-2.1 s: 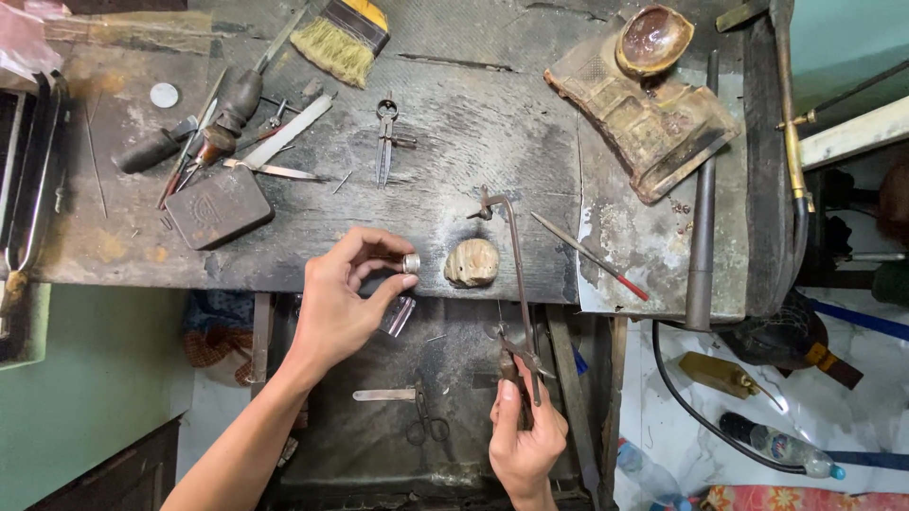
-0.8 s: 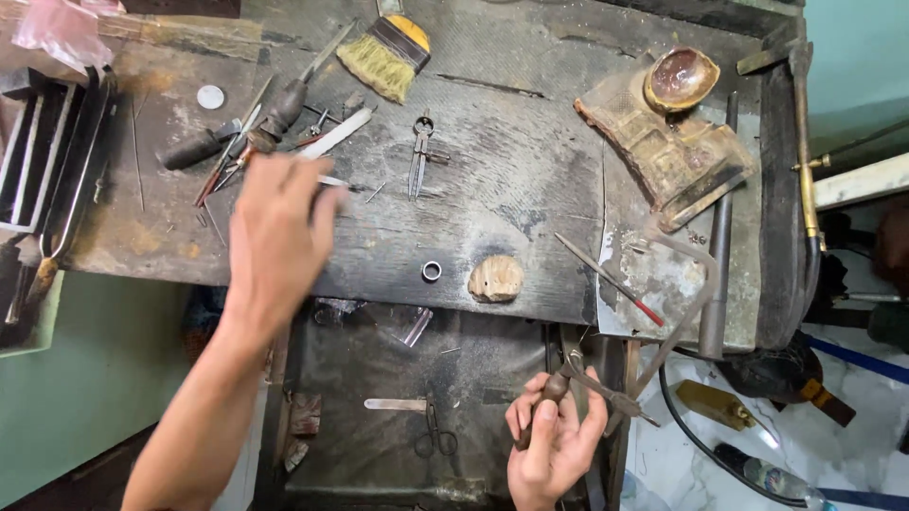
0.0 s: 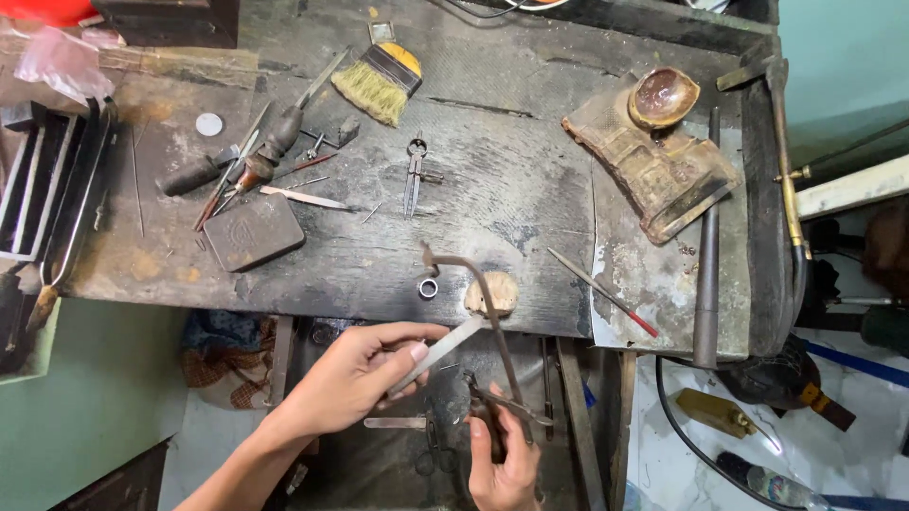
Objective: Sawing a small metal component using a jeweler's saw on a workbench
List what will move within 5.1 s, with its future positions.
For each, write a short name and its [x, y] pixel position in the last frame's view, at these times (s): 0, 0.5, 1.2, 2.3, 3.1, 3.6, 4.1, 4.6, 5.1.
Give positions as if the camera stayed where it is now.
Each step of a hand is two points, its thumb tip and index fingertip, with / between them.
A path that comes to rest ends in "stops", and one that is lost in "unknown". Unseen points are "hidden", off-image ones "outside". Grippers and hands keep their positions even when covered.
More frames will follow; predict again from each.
jeweler's saw: [490, 355] [562, 334] [575, 334] [478, 316] [478, 321] [473, 290] [482, 331] [473, 294] [479, 319]
small silver ring: [428, 288] [428, 288] hidden [465, 279] stops
flat silver file: [438, 352] [303, 151] [288, 155] stops
left hand: [425, 350]/[453, 340] [301, 173]/[289, 148] [451, 299]/[450, 284] [461, 282]/[462, 278] [459, 277]/[461, 276] stops
right hand: [476, 424]/[491, 394] [535, 398]/[560, 371] [546, 404]/[571, 375] [483, 380]/[492, 352] [482, 389]/[492, 364] [477, 357]/[481, 333] [492, 407]/[498, 378] [478, 359]/[485, 329] [484, 392]/[491, 354]

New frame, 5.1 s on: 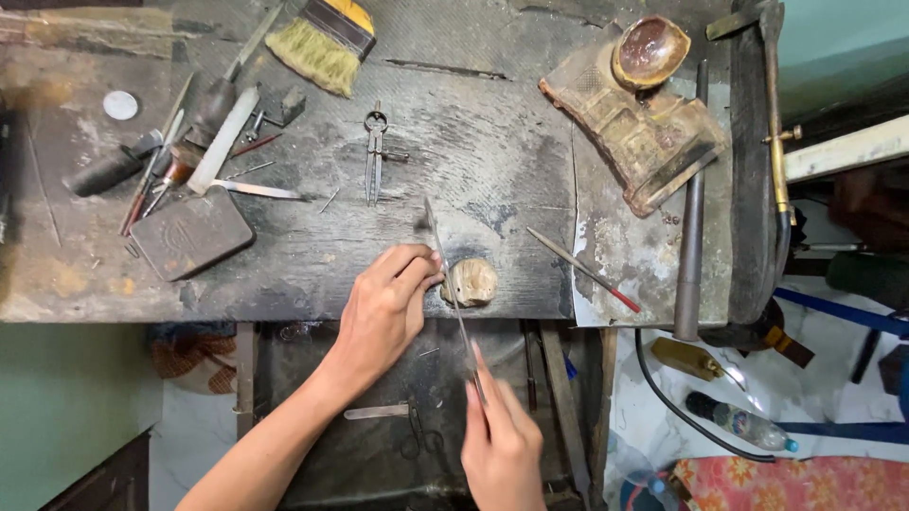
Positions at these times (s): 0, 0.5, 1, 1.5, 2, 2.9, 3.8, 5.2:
jeweler's saw: [459, 315] [456, 300] [455, 304] [458, 311] [450, 284] [465, 325] [452, 289] [463, 319]
right hand: [468, 393]/[473, 353] [463, 373]/[469, 335] [460, 376]/[465, 344] [468, 386]/[470, 357] [457, 360]/[461, 327] [475, 404]/[472, 382] [459, 364]/[457, 347] [473, 400]/[472, 375]

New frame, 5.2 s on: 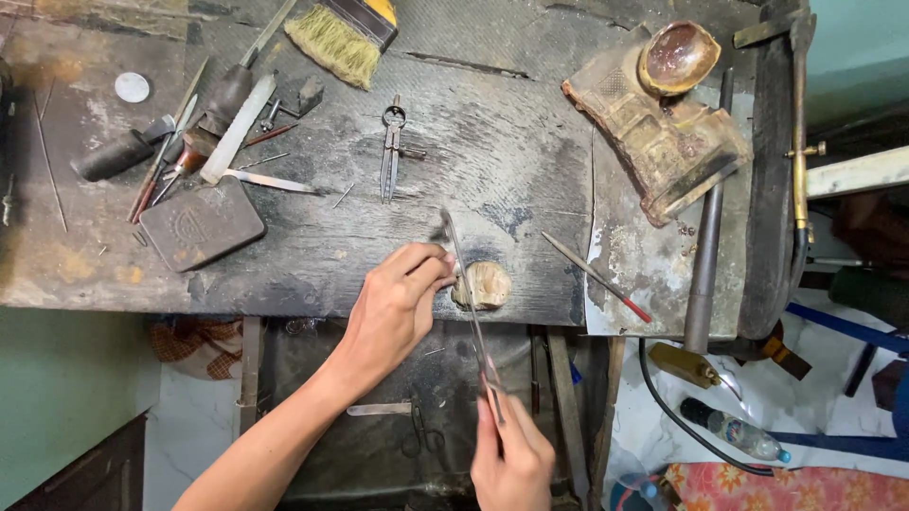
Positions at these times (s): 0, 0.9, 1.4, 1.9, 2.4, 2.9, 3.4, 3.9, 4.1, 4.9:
jeweler's saw: [474, 325] [465, 289] [478, 332] [467, 293] [486, 305] [468, 297] [477, 328] [467, 289] [477, 330] [467, 292]
right hand: [482, 408]/[482, 382] [470, 363]/[472, 335] [484, 413]/[485, 395] [470, 368]/[472, 341] [486, 388]/[488, 362] [470, 375]/[471, 361] [479, 408]/[481, 382] [469, 367]/[468, 342] [483, 408]/[480, 383] [471, 365]/[470, 348]

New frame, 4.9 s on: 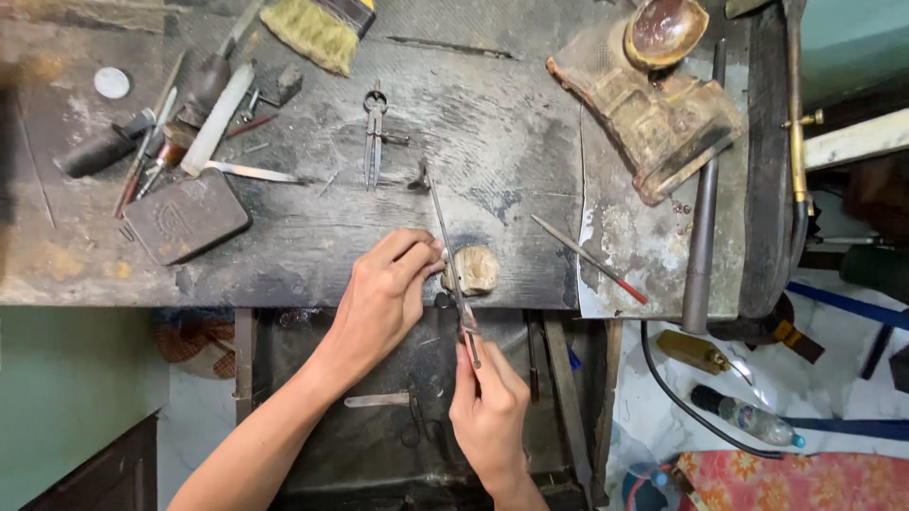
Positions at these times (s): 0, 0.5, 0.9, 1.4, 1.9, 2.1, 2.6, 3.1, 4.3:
jeweler's saw: [454, 277] [474, 291] [462, 278] [470, 279] [466, 277] [465, 277] [462, 275] [466, 296] [474, 292]
right hand: [461, 351]/[460, 333] [481, 376]/[480, 354] [472, 364]/[472, 338] [475, 365]/[477, 337] [472, 361]/[471, 333] [472, 359]/[471, 331] [469, 358]/[465, 331] [471, 383]/[469, 353] [481, 377]/[481, 347]

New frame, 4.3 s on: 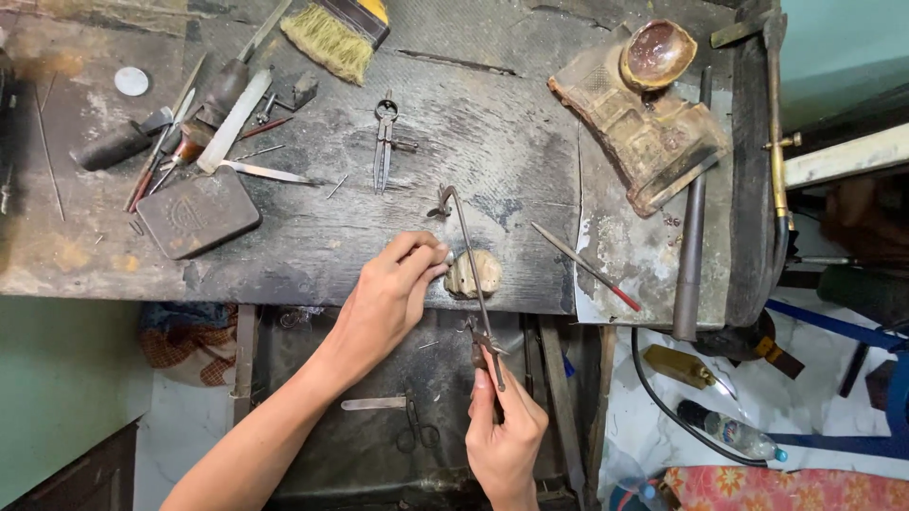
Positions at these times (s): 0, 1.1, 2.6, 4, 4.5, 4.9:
jeweler's saw: [477, 294] [459, 283] [457, 286] [457, 291] [465, 281] [461, 274]
right hand: [483, 377]/[483, 348] [462, 358]/[462, 334] [462, 363]/[461, 338] [462, 370]/[468, 332] [470, 362]/[473, 336] [468, 354]/[469, 331]

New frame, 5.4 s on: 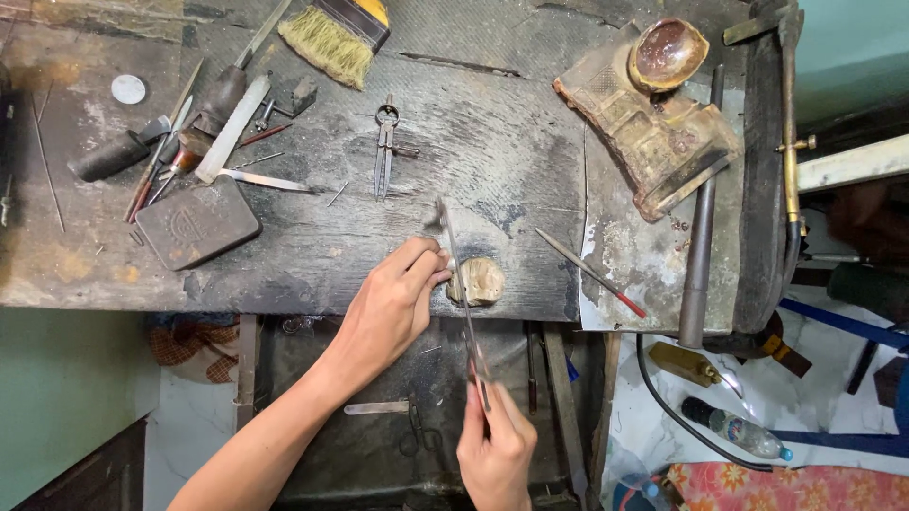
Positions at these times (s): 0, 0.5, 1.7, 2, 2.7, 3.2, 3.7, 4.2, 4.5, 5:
jeweler's saw: [466, 312] [469, 313] [574, 298] [565, 294] stops
small silver ring: [449, 264] [450, 266] [439, 274] [435, 272] [428, 271] [426, 275] [431, 274] [429, 279] [424, 289] [414, 283]
left hand: [442, 268]/[438, 276] [442, 269]/[442, 275] [434, 283]/[426, 258] [432, 284]/[413, 249] [427, 285]/[398, 232] [424, 287]/[397, 234] [430, 290]/[399, 236] [427, 293]/[395, 240] [422, 297]/[429, 276] [415, 286]/[416, 274]
right hand: [471, 391]/[470, 369] [468, 389]/[469, 365] [587, 373]/[619, 343] [685, 415]/[687, 392] [529, 434]/[541, 406] [552, 454]/[556, 433] [607, 442]/[597, 427] [685, 408]/[710, 404] [589, 395]/[599, 389] [296, 150]/[287, 132]

